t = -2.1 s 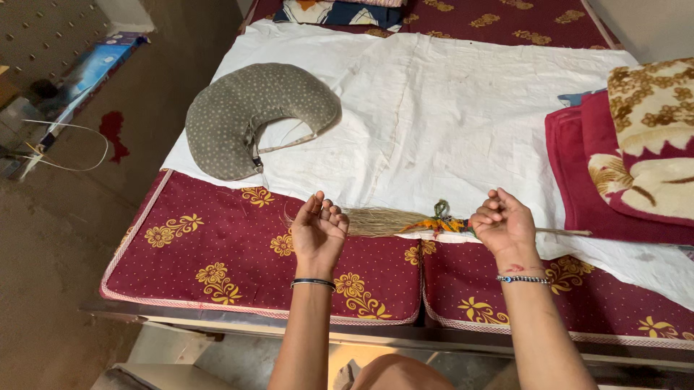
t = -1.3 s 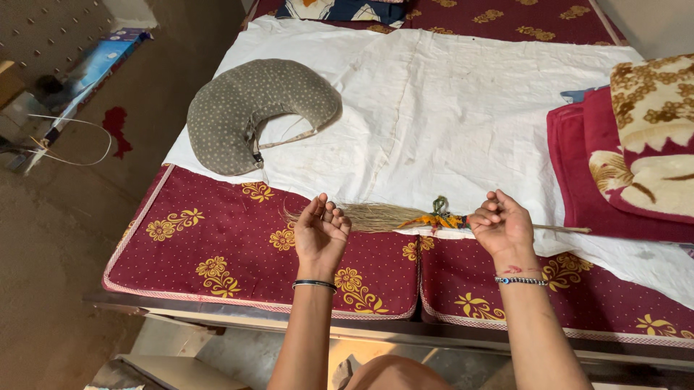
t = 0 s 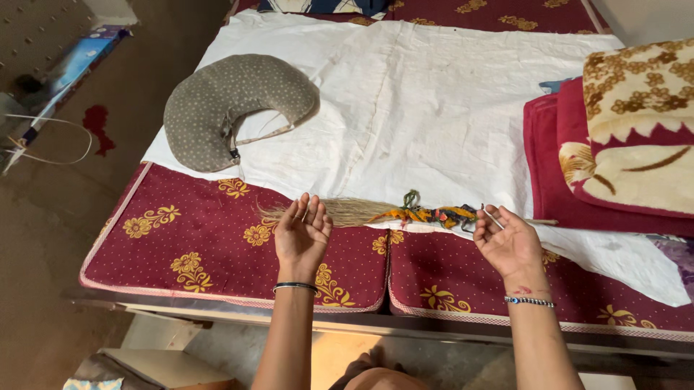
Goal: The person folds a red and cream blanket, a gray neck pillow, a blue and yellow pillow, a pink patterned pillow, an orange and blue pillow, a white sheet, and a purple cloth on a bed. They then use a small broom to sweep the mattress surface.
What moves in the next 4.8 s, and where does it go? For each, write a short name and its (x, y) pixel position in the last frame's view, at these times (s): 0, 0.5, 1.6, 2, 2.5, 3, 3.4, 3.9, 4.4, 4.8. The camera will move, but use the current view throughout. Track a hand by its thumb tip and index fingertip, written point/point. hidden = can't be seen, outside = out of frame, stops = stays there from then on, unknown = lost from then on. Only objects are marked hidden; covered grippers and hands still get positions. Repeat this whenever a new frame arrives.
red and cream floral blanket: (627, 139) (627, 139) (627, 139) (627, 139) (644, 142) (632, 135) (603, 122) (589, 122) (572, 119) (570, 116)
left hand: (295, 203)/(305, 198) (293, 175)/(299, 170) (483, 154)/(492, 154) (575, 147)/(572, 149) (658, 218)/(677, 174) (653, 209)/(636, 151) outside outside (668, 120)/(658, 104) (556, 163)/(549, 153)
right hand: (502, 208)/(491, 209) (523, 194)/(513, 196) (689, 204)/(680, 204) outside outside outside outside outside outside outside

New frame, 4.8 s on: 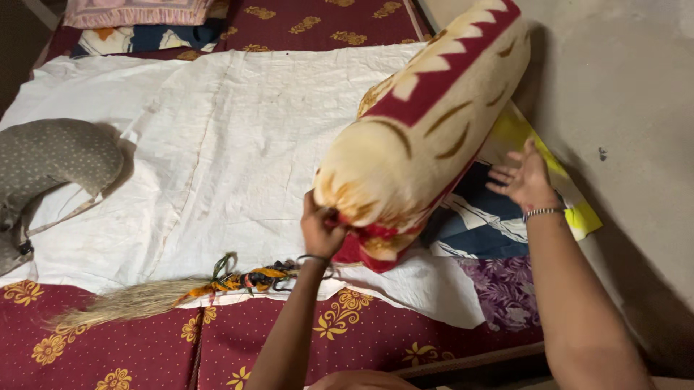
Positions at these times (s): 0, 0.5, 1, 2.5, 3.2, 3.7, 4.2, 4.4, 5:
red and cream floral blanket: (423, 135) (394, 136) (356, 161) (415, 159) (429, 170) (397, 264) (404, 357) (405, 377) outside
left hand: (345, 222)/(339, 211) (328, 262)/(305, 240) (305, 283)/(288, 267) (294, 220)/(274, 171) (262, 210)/(236, 191) (178, 303)/(162, 288) (157, 388)/(147, 373) outside outside
right hand: (530, 139)/(509, 154) (479, 47)/(500, 41) (413, 67)/(436, 37) (529, 151)/(528, 126) (584, 206)/(598, 147) (561, 337)/(568, 266) outside outside outside

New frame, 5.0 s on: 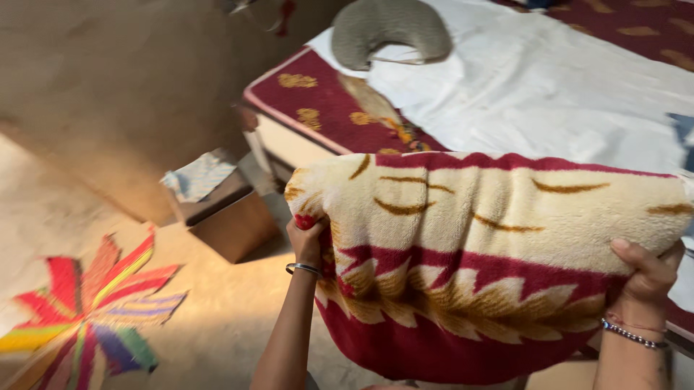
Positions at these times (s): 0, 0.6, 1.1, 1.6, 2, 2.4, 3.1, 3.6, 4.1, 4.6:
red and cream floral blanket: (472, 258) (234, 243) (167, 202) (144, 141) (122, 111) (118, 107) (145, 132) (173, 172) (181, 174) (164, 171)
left hand: (323, 218)/(318, 210) (146, 260)/(138, 253) (92, 237)/(85, 234) (83, 186)/(78, 186) (65, 141)/(61, 145) (58, 134)/(52, 137) (82, 176)/(75, 179) (118, 174)/(95, 190) (133, 185)/(123, 201) (89, 185)/(82, 205)
right hand: (620, 246)/(637, 216) (333, 202)/(342, 177) (240, 137)/(247, 122) (216, 92)/(221, 80) (191, 70)/(198, 63) (183, 65)/(191, 61) (192, 90)/(198, 88) (204, 142)/(206, 128) (227, 147)/(244, 143) (189, 148)/(185, 134)

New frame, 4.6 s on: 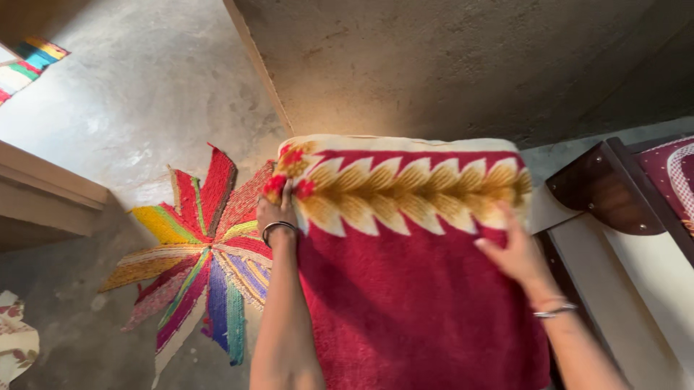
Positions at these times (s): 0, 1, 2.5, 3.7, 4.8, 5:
red and cream floral blanket: (410, 260) (388, 273) outside stops
left hand: (287, 182)/(263, 198) (372, 243)/(346, 210) outside outside outside outside
right hand: (480, 241)/(495, 204) (479, 262)/(491, 230) outside outside outside outside

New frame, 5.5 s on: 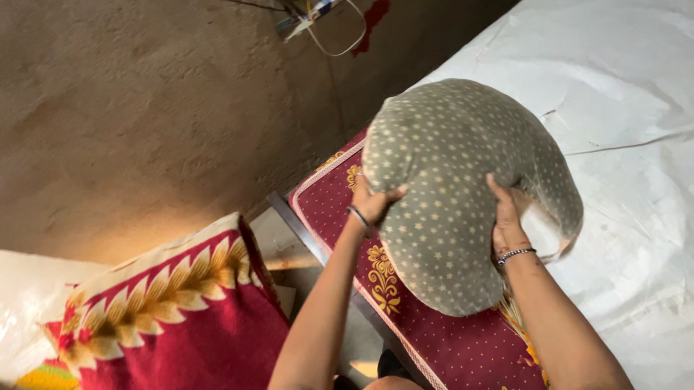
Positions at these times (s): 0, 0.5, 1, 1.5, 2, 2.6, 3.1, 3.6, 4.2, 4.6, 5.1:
gray star-patterned neck pillow: (461, 173) (320, 188) (129, 297) (117, 332) (84, 361) (73, 368) stops
left hand: (405, 189)/(382, 165) (258, 287)/(243, 264) outside outside (172, 352)/(131, 353) (260, 296)/(267, 293) (450, 319)/(438, 311) outside outside outside outside
right hand: (489, 178)/(481, 180) (336, 232)/(342, 198) (178, 320)/(177, 289) (199, 344)/(194, 307) (187, 319)/(187, 311) (265, 258)/(263, 271) (437, 271)/(422, 281) outside/(619, 388) outside outside outside

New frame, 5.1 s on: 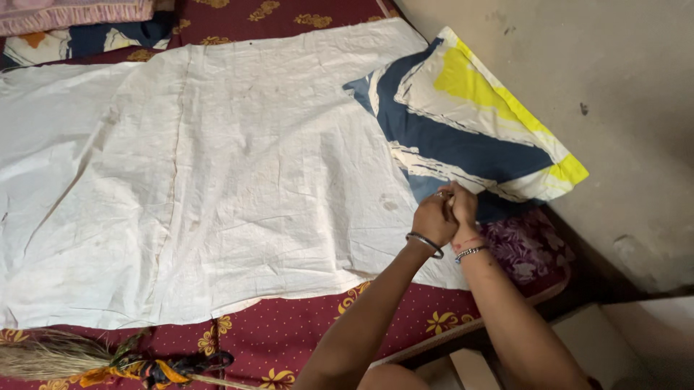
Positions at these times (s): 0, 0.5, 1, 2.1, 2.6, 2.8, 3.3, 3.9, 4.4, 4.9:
blue and yellow pillow: (466, 128) (466, 128) (473, 120) (471, 120) (446, 134) (440, 136) (403, 152) (194, 259) outside outside
left hand: (450, 205)/(451, 199) (424, 171)/(421, 174) (452, 182)/(423, 188) (477, 150)/(470, 144) (381, 170)/(399, 168) (388, 181)/(400, 178) (361, 222)/(372, 212) (146, 389)/(162, 360) outside outside
right hand: (454, 186)/(444, 193) (482, 169)/(476, 174) (529, 149)/(509, 157) (532, 154)/(515, 155) (495, 133)/(510, 110) (490, 136)/(501, 96) (471, 168)/(483, 116) (261, 321)/(263, 235) outside outside

